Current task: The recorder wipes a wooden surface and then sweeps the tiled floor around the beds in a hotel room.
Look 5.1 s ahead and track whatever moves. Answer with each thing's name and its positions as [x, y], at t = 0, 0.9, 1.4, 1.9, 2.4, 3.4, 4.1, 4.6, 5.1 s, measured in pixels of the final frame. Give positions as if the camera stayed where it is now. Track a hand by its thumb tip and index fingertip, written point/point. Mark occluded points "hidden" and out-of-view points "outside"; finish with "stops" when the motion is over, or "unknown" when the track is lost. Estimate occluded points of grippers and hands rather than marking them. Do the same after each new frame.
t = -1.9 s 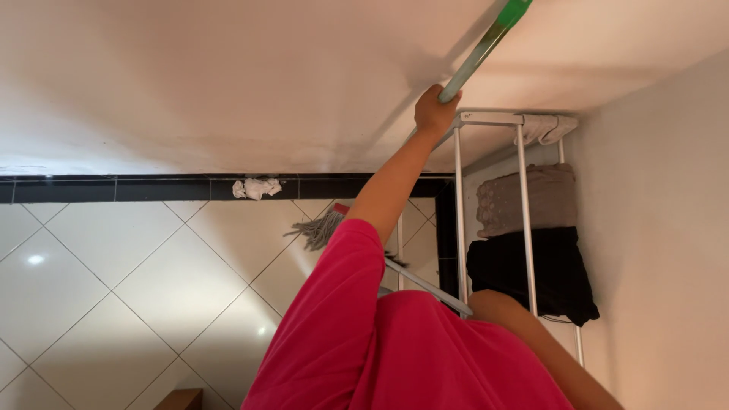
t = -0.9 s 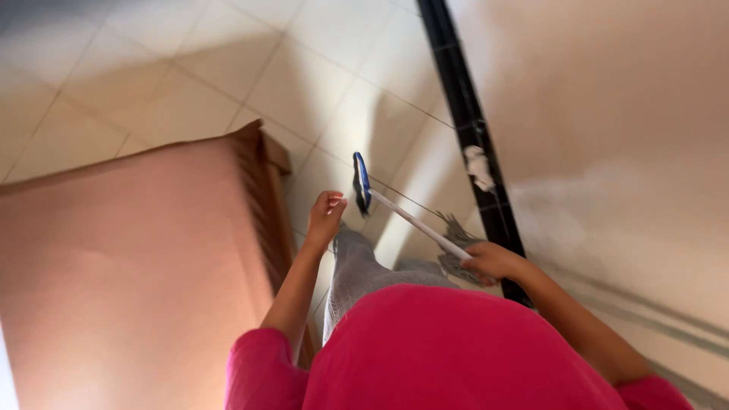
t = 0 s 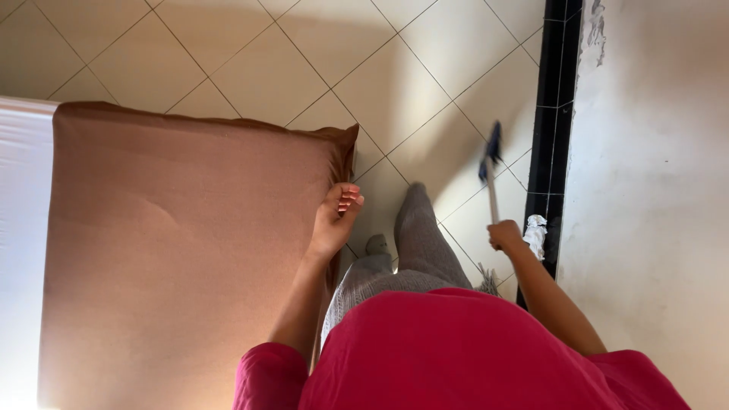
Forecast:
broom with dark bristles and white handle: [492, 188] [528, 125] [346, 54] [503, 42] outside outside outside outside outside
left hand: [360, 198]/[357, 190] [416, 10]/[413, 3] outside outside outside outside outside outside outside
right hand: [493, 232]/[497, 239] [549, 158]/[547, 166] [397, 79]/[399, 84] [518, 78]/[520, 84] [367, 4]/[372, 13] outside outside outside outside

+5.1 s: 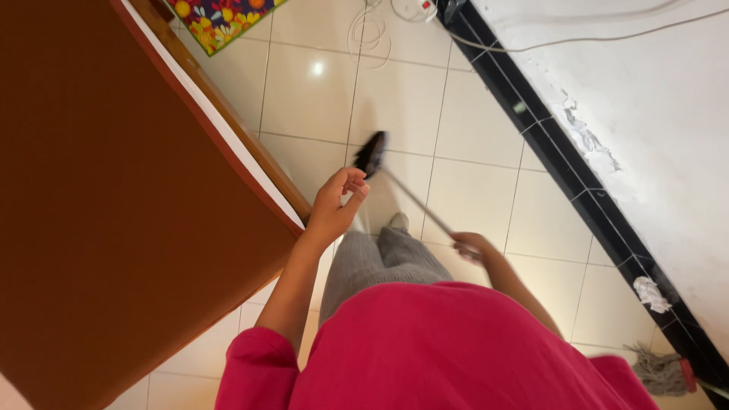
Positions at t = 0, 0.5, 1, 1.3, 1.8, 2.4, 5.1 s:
broom with dark bristles and white handle: [410, 196] [437, 166] [240, 44] [335, 65] [414, 145] [426, 159] [406, 95]
coiled white cable: [369, 36] [369, 36] [369, 36] [369, 36] [369, 36] [369, 36] outside
left hand: [366, 188]/[364, 178] [370, 107]/[370, 101] [203, 15]/[203, 9] outside outside [404, 28]/[408, 23] outside
right hand: [452, 235]/[450, 245] [462, 212]/[460, 215] [270, 73]/[274, 81] [359, 114]/[357, 123] [389, 195]/[394, 200] [431, 213]/[433, 216] [419, 158]/[418, 162]

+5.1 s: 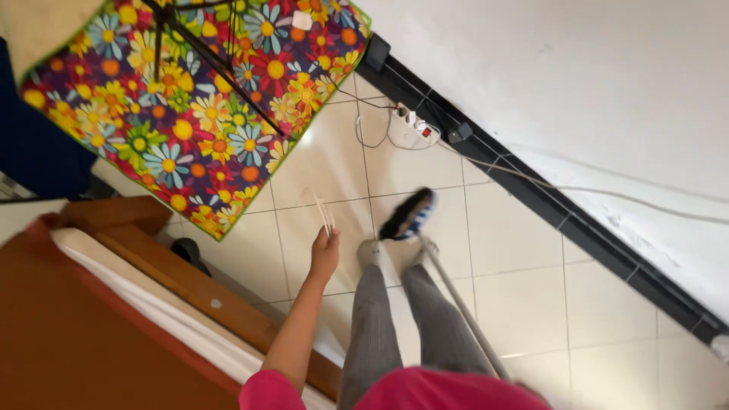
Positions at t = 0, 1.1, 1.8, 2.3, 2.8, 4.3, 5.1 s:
broom with dark bristles and white handle: [451, 290] [503, 319] [577, 387] [528, 386] outside outside outside
coiled white cable: [323, 213] [414, 237] [551, 310] [641, 364] outside outside outside
left hand: [338, 228]/[339, 236] [409, 256]/[407, 234] [554, 336]/[553, 304] [656, 395]/[656, 360] outside outside outside
right hand: [496, 394]/[495, 395] [489, 390]/[488, 383] outside outside outside outside outside

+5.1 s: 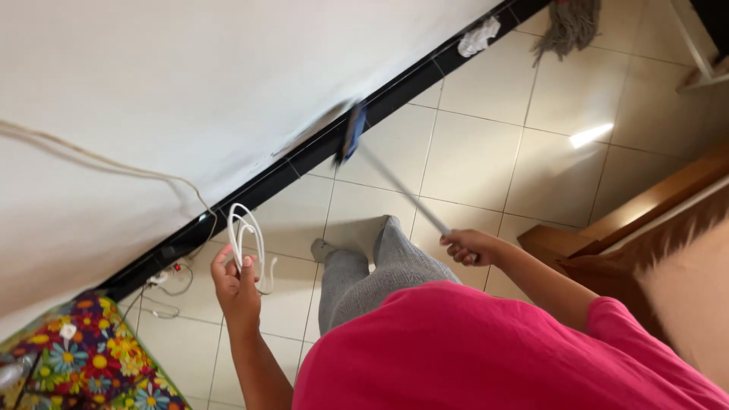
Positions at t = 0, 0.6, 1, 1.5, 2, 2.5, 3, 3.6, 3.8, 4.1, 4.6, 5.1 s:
broom with dark bristles and white handle: [399, 186] [391, 177] [426, 153] [312, 233] [434, 137] [434, 209] [478, 175] [451, 271] [458, 187] [489, 228] [451, 407] [502, 346]
coiled white cable: [246, 244] [252, 257] [234, 263] [232, 277] [262, 241] [358, 154] [428, 108] [530, 87] [567, 123] [575, 172] [608, 267] outside
left hand: [248, 259]/[234, 246] [243, 273]/[228, 263] [234, 274]/[220, 265] [226, 292]/[209, 283] [258, 253]/[245, 241] [350, 160]/[342, 146] [424, 109]/[424, 95] [519, 90]/[530, 78] [555, 127]/[566, 118] [573, 170]/[582, 165] [596, 270]/[603, 263] outside
right hand: [442, 238]/[442, 239] [445, 194]/[446, 195] [465, 194]/[467, 184] [353, 236]/[353, 239] [446, 186]/[448, 187] [483, 229]/[484, 229] [468, 262]/[464, 264] [432, 245]/[435, 253] [436, 207]/[439, 214] [448, 280]/[446, 273] [438, 370]/[439, 378] [469, 375]/[468, 369]

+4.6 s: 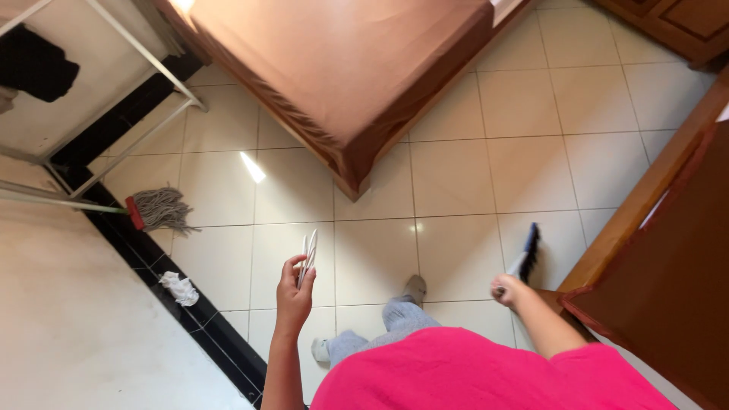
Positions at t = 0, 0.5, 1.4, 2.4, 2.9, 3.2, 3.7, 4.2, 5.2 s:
broom with dark bristles and white handle: [518, 264] [437, 246] [474, 178] [545, 128] [669, 127] [642, 114] [687, 28] outside outside
coiled white cable: [309, 256] [442, 190] [464, 73] [579, 10] outside outside outside outside outside
left hand: [312, 269]/[307, 258] [438, 196]/[434, 185] [459, 83]/[458, 76] [577, 8]/[572, 3] outside outside outside outside outside
right hand: [487, 281]/[494, 281] [473, 273]/[468, 275] [474, 205]/[483, 209] [543, 156]/[552, 158] [653, 167]/[658, 168] [614, 130]/[621, 130] [715, 63]/[707, 64] outside outside

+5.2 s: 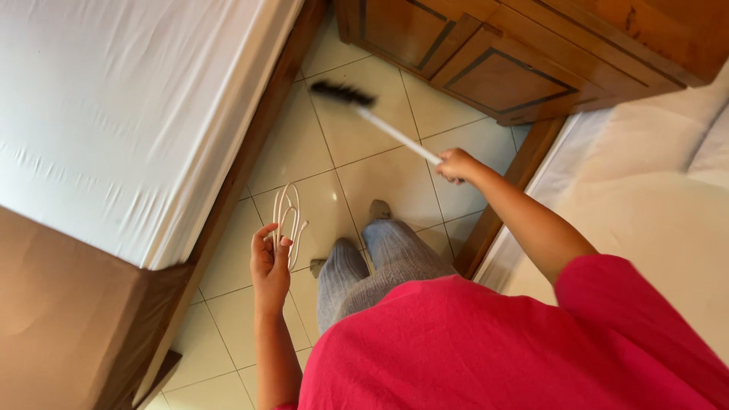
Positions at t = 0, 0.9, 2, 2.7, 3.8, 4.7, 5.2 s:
broom with dark bristles and white handle: [391, 131] [400, 176] [406, 210] [312, 316] [250, 328] [280, 389] [270, 385]
coiled white cable: [287, 224] [276, 268] outside outside outside outside outside
left hand: [285, 239]/[278, 227] [273, 282]/[265, 270] outside outside outside outside outside
right hand: [435, 172]/[435, 168] [464, 218]/[458, 207] [435, 248]/[435, 247] [377, 313]/[370, 313] [294, 307]/[294, 308] [288, 386]/[291, 382] [315, 370]/[314, 372]

